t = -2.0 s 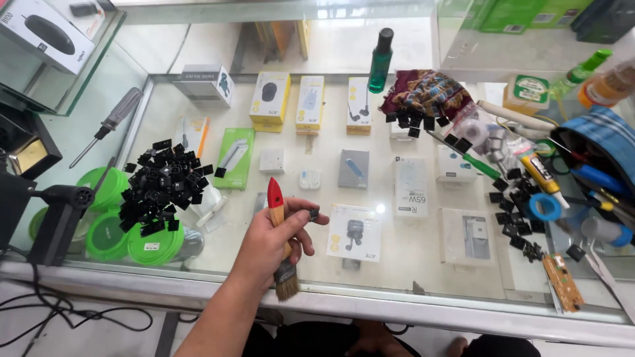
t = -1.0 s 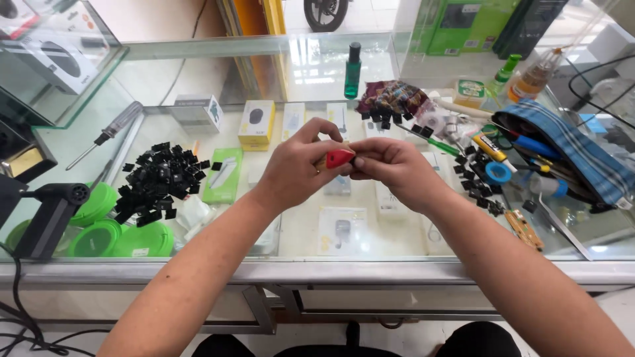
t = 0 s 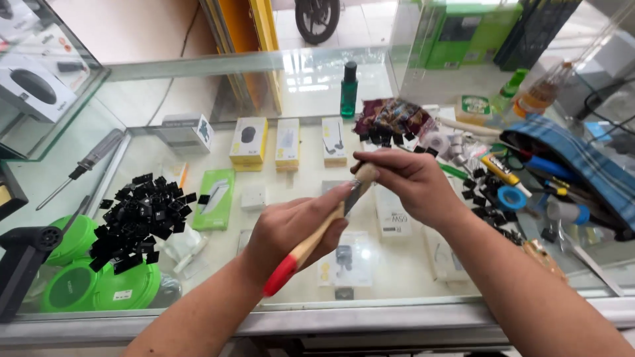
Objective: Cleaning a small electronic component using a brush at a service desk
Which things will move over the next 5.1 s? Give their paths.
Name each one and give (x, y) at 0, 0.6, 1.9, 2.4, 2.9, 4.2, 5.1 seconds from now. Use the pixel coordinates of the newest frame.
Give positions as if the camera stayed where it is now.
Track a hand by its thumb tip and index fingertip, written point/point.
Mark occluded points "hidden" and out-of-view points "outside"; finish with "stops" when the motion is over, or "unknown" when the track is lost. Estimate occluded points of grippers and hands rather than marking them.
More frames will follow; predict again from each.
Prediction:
wooden paintbrush with red handle tip: (321, 230) (310, 229) (285, 200) (280, 196) (298, 209) (297, 206) (293, 203)
small black keycap: (357, 167) (355, 173) (351, 176) (349, 178) (356, 180) (351, 195) (344, 197)
left hand: (341, 217)/(350, 191) (326, 215)/(338, 194) (305, 195)/(315, 167) (306, 190)/(315, 167) (318, 199)/(330, 179) (320, 200)/(330, 187) (317, 196)/(326, 182)
right hand: (371, 172)/(359, 155) (363, 174)/(349, 160) (358, 179)/(354, 167) (356, 184)/(360, 159) (355, 189)/(352, 172) (355, 196)/(352, 162) (346, 200)/(345, 166)

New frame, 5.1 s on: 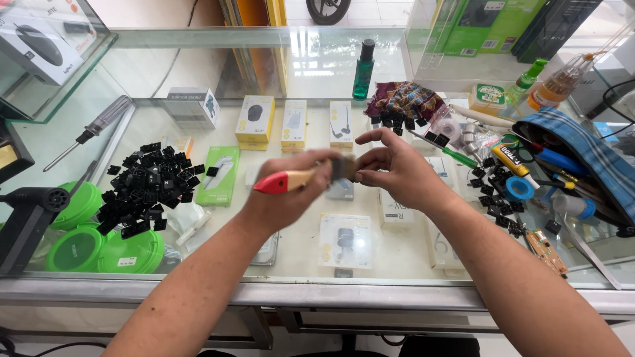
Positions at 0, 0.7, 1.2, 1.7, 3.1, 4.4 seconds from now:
wooden paintbrush with red handle tip: (306, 177) (311, 183) (318, 185) (316, 180) (302, 149) (270, 137)
small black keycap: (354, 176) (360, 177) (361, 177) (355, 179) (315, 214) hidden
left hand: (330, 170)/(340, 157) (330, 178)/(340, 164) (335, 178)/(344, 164) (331, 175)/(339, 163) (319, 149)/(312, 140) (288, 127)/(288, 122)
right hand: (356, 178)/(357, 145) (360, 179)/(360, 146) (362, 179)/(361, 146) (361, 180)/(357, 150) (325, 230)/(328, 193) (443, 123)/(435, 115)

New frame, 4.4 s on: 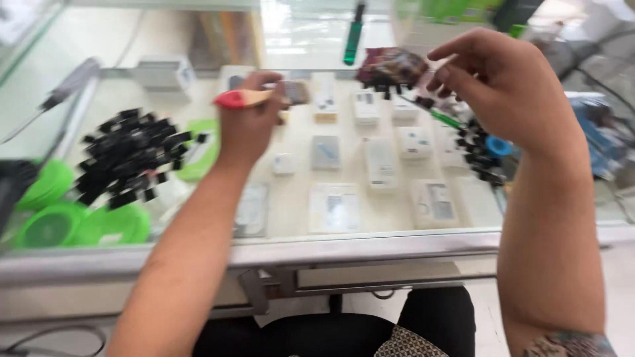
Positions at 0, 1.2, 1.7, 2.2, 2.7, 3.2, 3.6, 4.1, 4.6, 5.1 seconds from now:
wooden paintbrush with red handle tip: (263, 96) (284, 69) (309, 103) (332, 125) (336, 120) (338, 123) (329, 116) (342, 125) (329, 120) (336, 115)
small black keycap: (428, 102) (417, 108) (402, 82) (369, 98) (369, 96) (369, 96) (365, 96) (364, 97) (368, 91) (361, 95)
left hand: (282, 85)/(281, 80) (308, 65)/(308, 45) (331, 94)/(338, 70) (354, 110)/(363, 90) (356, 111)/(365, 91) (358, 114)/(367, 95) (348, 102)/(354, 75) (359, 114)/(368, 94) (346, 108)/(353, 99) (352, 103)/(356, 77)
right hand: (440, 73)/(432, 66) (421, 107)/(419, 103) (407, 93)/(405, 73) (371, 102)/(371, 88) (370, 100)/(372, 85) (369, 100)/(371, 84) (369, 98)/(366, 81) (367, 97)/(368, 85) (372, 91)/(371, 76) (365, 96)/(365, 84)

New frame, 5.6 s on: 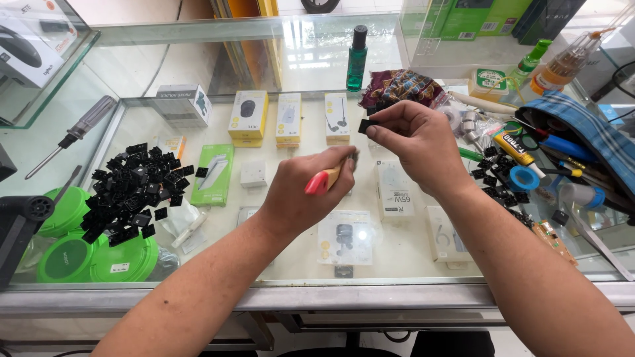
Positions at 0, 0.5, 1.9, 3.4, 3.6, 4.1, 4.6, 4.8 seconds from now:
wooden paintbrush with red handle tip: (332, 174) (322, 167) (326, 169) (313, 161) (311, 158) (315, 167) (303, 152) (304, 146)
left hand: (351, 159)/(358, 142) (342, 150)/(351, 133) (345, 154)/(359, 137) (335, 146)/(347, 127) (334, 143)/(343, 122) (341, 154)/(353, 136) (332, 142)/(346, 120) (324, 136)/(336, 115)
right hand: (370, 132)/(373, 117) (376, 129)/(368, 104) (372, 132)/(372, 120) (372, 130)/(366, 112) (369, 134)/(361, 119) (379, 128)/(371, 114) (376, 135)/(368, 123) (372, 136)/(363, 125)

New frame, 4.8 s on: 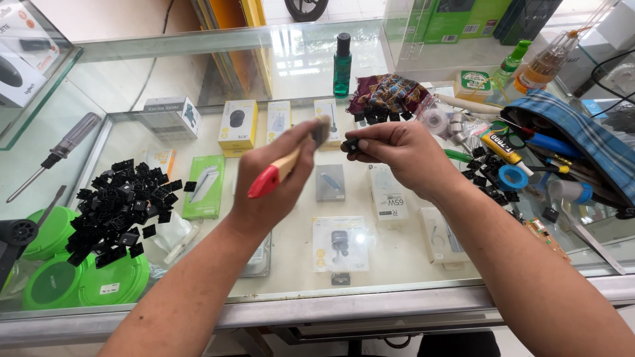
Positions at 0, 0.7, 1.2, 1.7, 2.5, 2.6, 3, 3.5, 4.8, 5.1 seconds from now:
wooden paintbrush with red handle tip: (291, 159) (303, 168) (304, 165) (309, 170) (296, 162) (281, 153) (302, 170) (300, 164) (312, 140) (313, 139)
small black keycap: (350, 146) (353, 150) (357, 148) (358, 149) (351, 148) (354, 145) (362, 141) (355, 146) (106, 205) hidden
left hand: (310, 148)/(322, 125) (322, 157)/(334, 135) (324, 154)/(336, 130) (328, 162)/(339, 137) (319, 156)/(332, 134) (307, 147)/(318, 123) (326, 160)/(339, 137) (329, 157)/(341, 134) (298, 147)/(321, 120) (304, 146)/(323, 120)
right hand: (360, 144)/(351, 133) (360, 145)/(350, 135) (361, 145)/(351, 134) (361, 147)/(350, 134) (360, 148)/(349, 138) (361, 147)/(351, 136) (364, 145)/(361, 107) (365, 154)/(380, 89) (124, 210)/(76, 181) (113, 184)/(75, 160)

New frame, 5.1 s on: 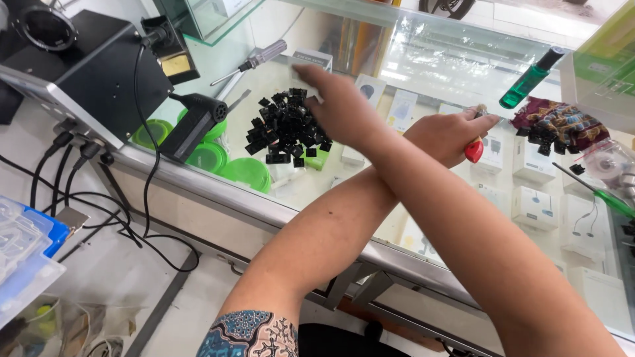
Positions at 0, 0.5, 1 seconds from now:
wooden paintbrush with red handle tip: (477, 134) (452, 119) (449, 121)
left hand: (464, 137)/(498, 120) (468, 121)/(478, 107) (471, 123)/(484, 111)
right hand: (314, 101)/(298, 70) (625, 140)/(616, 131) (559, 168)/(562, 161)

